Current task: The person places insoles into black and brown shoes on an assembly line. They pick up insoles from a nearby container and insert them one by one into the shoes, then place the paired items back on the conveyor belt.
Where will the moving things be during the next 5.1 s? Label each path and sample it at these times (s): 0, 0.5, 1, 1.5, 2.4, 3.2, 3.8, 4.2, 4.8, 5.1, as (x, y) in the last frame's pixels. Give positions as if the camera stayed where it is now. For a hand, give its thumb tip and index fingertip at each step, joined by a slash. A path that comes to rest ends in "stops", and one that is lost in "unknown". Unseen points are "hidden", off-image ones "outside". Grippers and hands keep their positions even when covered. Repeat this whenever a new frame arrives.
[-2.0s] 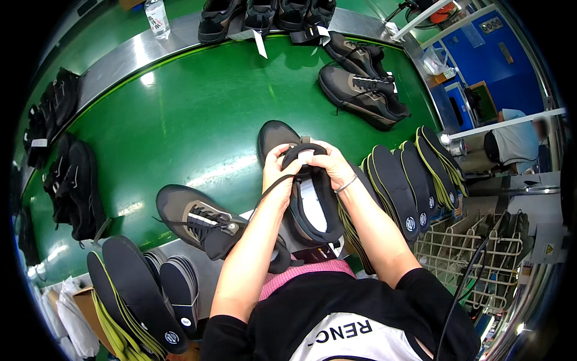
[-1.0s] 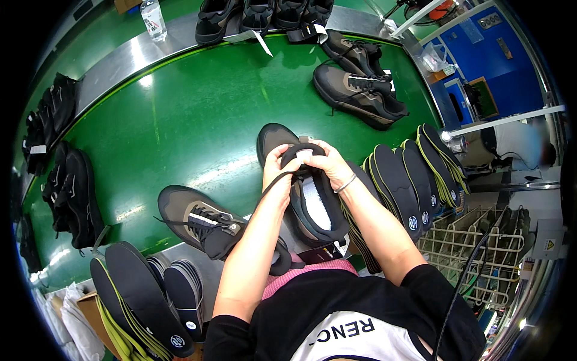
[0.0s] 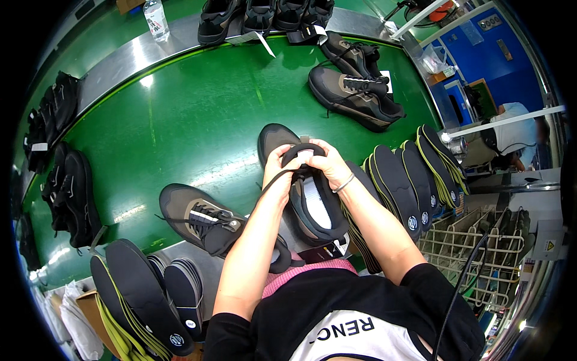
brown and black shoe with hang tag: (302, 185) (300, 180) (295, 171) (301, 179) (385, 259) (471, 283) (473, 270) (483, 241) (482, 182) (476, 154)
brown and black shoe: (218, 227) (218, 227) (218, 227) (242, 233) (252, 253) (276, 256) (444, 159) (463, 173) (484, 166) (465, 147)
left hand: (303, 157)/(293, 147) (299, 154)/(287, 145) (309, 201)/(300, 188) (301, 256)/(289, 249) (264, 261)/(250, 247) (298, 269)/(264, 269) (432, 231)/(423, 212) (466, 189)/(458, 177) (482, 165)/(480, 158) (462, 150)/(459, 140)
right hand: (306, 160)/(303, 143) (306, 157)/(302, 139) (311, 160)/(305, 150) (314, 151)/(307, 146) (430, 240)/(424, 233) (488, 296)/(492, 289) (487, 276)/(487, 271) (496, 245)/(496, 241) (490, 179)/(489, 176) (481, 150)/(479, 147)

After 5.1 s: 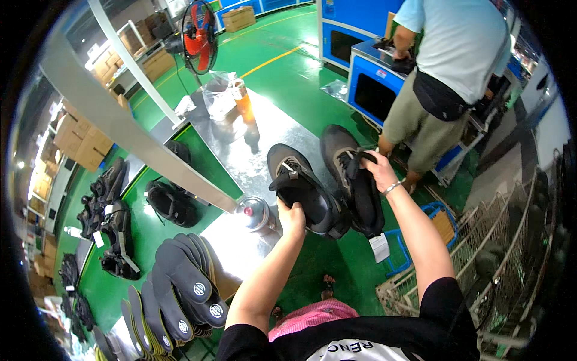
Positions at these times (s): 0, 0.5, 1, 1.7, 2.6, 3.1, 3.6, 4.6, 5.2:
brown and black shoe with hang tag: (352, 179) (322, 167) (318, 161) (319, 170) (300, 178) (300, 178) hidden hidden hidden
brown and black shoe: (120, 264) (120, 264) (120, 264) (120, 264) (120, 264) (120, 264) (120, 264) (120, 266) (104, 306)
brown and black shoe with hang tag: (118, 227) (118, 227) (118, 227) (118, 227) (118, 227) (118, 227) (118, 227) (114, 237) (107, 291)
left hand: (296, 204)/(284, 189) (307, 210)/(283, 202) (293, 282)/(284, 265) (280, 271)/(280, 263) outside outside outside (114, 330)/(116, 327) (107, 317)/(95, 302)
right hand: (361, 160)/(358, 155) (314, 138)/(313, 137) (320, 147)/(327, 135) (322, 152)/(325, 147) outside/(173, 355) outside (104, 348)/(103, 342) (121, 266)/(114, 248) (108, 307)/(108, 301)

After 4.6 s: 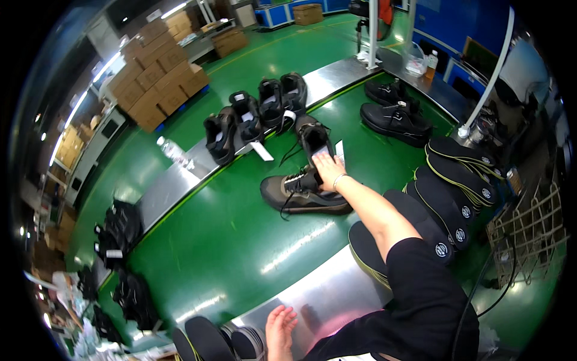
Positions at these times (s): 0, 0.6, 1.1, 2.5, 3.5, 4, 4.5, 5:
brown and black shoe: (305, 193) (273, 264) (287, 300) (291, 299) (295, 296) (296, 296) (296, 295) (288, 300)
brown and black shoe with hang tag: (316, 144) (303, 226) (318, 270) stops
left hand: (282, 312)/(281, 307) (291, 283)/(259, 258) (278, 295)/(270, 288) (277, 299)/(272, 285) (280, 296)/(271, 283) (280, 298)/(271, 283) (280, 298)/(271, 283) (276, 306)/(256, 294)
right hand: (321, 187)/(316, 159) (286, 263)/(289, 251) (302, 323)/(293, 305) (284, 294)/(276, 283) stops

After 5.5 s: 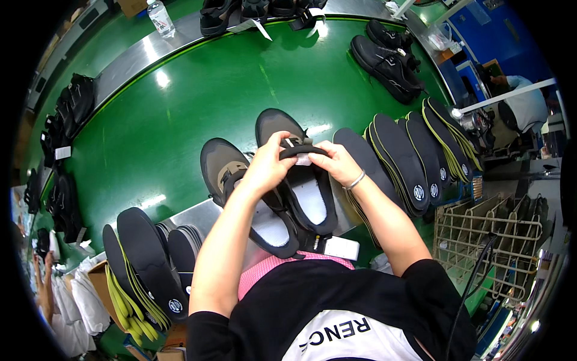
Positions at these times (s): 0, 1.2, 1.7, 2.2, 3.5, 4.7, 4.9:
right hand: (310, 157)/(308, 154) (302, 164)/(301, 159) (302, 164)/(299, 157) (302, 166)/(298, 157) (295, 156)/(293, 160) (297, 164)/(295, 158) (298, 164)/(295, 156)

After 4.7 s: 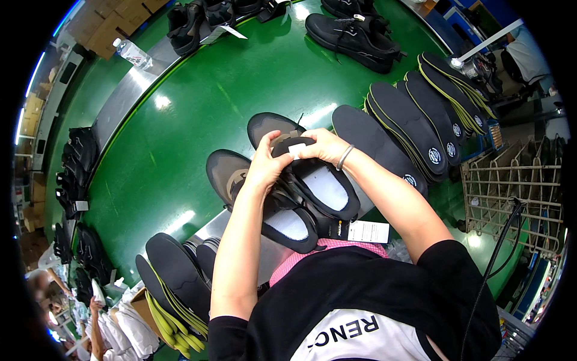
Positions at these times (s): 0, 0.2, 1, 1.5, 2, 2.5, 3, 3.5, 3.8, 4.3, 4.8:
brown and black shoe with hang tag: (304, 167) (304, 167) (304, 167) (305, 166) (307, 165) (309, 163) (310, 163) (307, 164) (315, 146) (332, 154) (330, 160)
left hand: (294, 156)/(281, 133) (296, 156)/(282, 130) (297, 159)/(285, 130) (298, 159)/(286, 132) (300, 159)/(290, 132) (301, 157)/(292, 132) (301, 156)/(293, 133) (297, 156)/(290, 133) (300, 130)/(290, 100) (328, 139)/(314, 100) (326, 146)/(314, 109)
right hand: (298, 156)/(296, 150) (299, 156)/(296, 149) (299, 156)/(294, 148) (295, 149)/(296, 152) (298, 147)/(300, 151) (302, 146)/(301, 149) (303, 146)/(301, 148) (305, 151)/(306, 143) (311, 113)/(310, 114) (338, 122)/(334, 121) (334, 129)/(331, 127)

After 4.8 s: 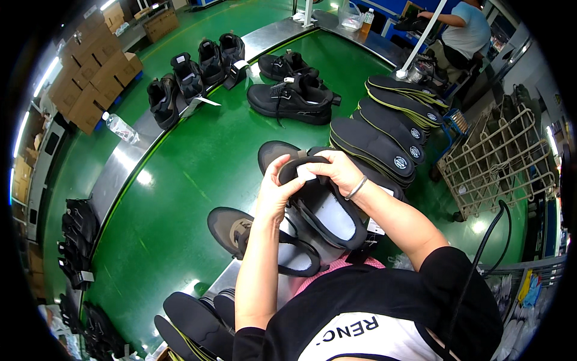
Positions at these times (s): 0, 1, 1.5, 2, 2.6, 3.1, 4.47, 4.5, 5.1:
brown and black shoe with hang tag: (312, 194) (292, 198) (296, 210) stops
black insoles with green undersides: (389, 135) (389, 135) (389, 135) (389, 135) (389, 135) (389, 135) (380, 130) (378, 131) (341, 178)
left hand: (305, 180)/(289, 155) (286, 191)/(271, 170) (292, 211)/(282, 195) (261, 243)/(240, 231) (262, 241)/(244, 232) (264, 242)/(245, 234) (257, 251)/(242, 241) (255, 252)/(241, 241) (249, 233)/(245, 233)
right hand: (307, 166)/(305, 166) (289, 181)/(286, 178) (327, 165)/(327, 156) (388, 145)/(395, 130) (398, 131)/(406, 121) (373, 153)/(373, 134) (383, 149)/(385, 136) (382, 147)/(384, 136) (399, 195)/(379, 175)

